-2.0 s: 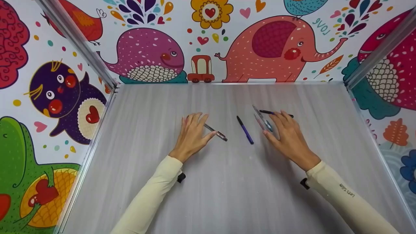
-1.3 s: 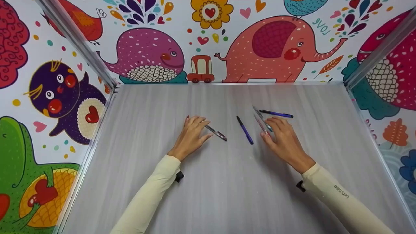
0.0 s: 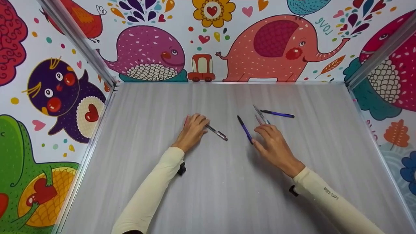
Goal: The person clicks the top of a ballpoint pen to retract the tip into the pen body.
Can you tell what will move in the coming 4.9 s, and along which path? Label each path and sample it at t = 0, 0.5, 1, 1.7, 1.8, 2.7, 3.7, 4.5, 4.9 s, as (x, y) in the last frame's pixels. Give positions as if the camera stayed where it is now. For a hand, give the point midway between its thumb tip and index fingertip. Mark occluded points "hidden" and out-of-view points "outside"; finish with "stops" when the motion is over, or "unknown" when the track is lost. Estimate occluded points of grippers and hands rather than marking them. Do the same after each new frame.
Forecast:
clear and black ballpoint pen: (214, 131) (215, 131) (216, 131) (222, 135) (224, 136) (237, 144) (242, 149) (242, 151) (243, 153)
left hand: (208, 129) (206, 129) (206, 132) (211, 138) (212, 138) (224, 147) (228, 151) (231, 155) (235, 161)
right hand: (253, 139) (252, 140) (252, 141) (252, 143) (252, 144) (248, 148) (248, 154) stops

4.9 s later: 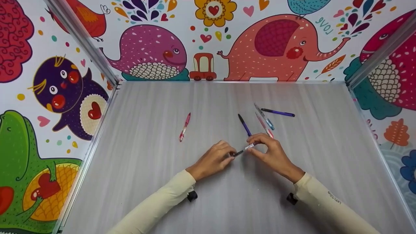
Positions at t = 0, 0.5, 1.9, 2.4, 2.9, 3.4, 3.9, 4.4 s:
left hand: (236, 158) (242, 163) (245, 164) (244, 165) (243, 165) (242, 164) (237, 162) (233, 159)
right hand: (247, 150) (246, 146) (244, 141) stops

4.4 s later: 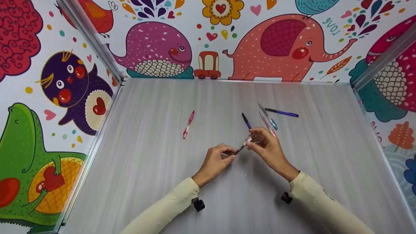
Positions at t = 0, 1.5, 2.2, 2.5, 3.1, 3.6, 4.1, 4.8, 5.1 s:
clear and black ballpoint pen: (242, 147) (222, 140) (213, 133) stops
left hand: (237, 158) (215, 148) (207, 140) (206, 139) (203, 136) (193, 131) (190, 133) (188, 136) (187, 136)
right hand: (247, 141) (254, 142) (254, 144) (254, 145) (253, 146) (247, 146) (239, 138) (230, 134) (227, 133)

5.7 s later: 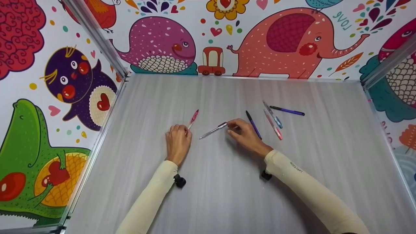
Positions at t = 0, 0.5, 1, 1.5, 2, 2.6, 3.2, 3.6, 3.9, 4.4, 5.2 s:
pink ballpoint pen: (191, 124) (195, 125) (208, 128) (220, 132) (225, 134) (226, 140) (227, 141) (229, 143) (230, 143) (234, 142) (237, 143)
left hand: (188, 134) (191, 136) (203, 139) (215, 145) (223, 149) (227, 152) (228, 148) (226, 147) (226, 147) (226, 148) (234, 158)
right hand: (227, 131) (227, 133) (228, 134) (231, 132) (230, 131) (224, 139) (224, 146) (226, 149) (231, 149) (239, 146) (237, 138)

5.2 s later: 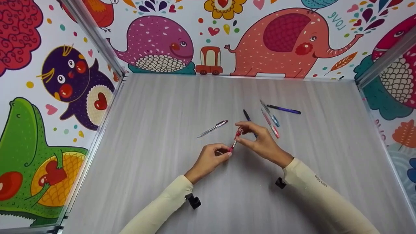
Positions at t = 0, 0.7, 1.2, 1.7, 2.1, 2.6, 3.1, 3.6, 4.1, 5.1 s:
left hand: (232, 156) (237, 156) (239, 154) (240, 154) (240, 154) (240, 154) (239, 151) (236, 150) (231, 149) (220, 148)
right hand: (235, 136) (237, 135) (239, 134) (240, 134) (240, 134) (239, 135) (241, 133) (242, 134) (244, 138) (240, 144)

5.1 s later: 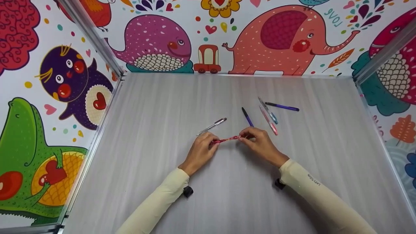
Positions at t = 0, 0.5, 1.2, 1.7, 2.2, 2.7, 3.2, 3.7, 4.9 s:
left hand: (219, 146) (215, 145) (215, 147) (220, 144) (226, 139) (233, 134) (237, 124) (241, 122) (246, 117)
right hand: (238, 142) (235, 144) (235, 147) (240, 145) (254, 140) (258, 138) stops

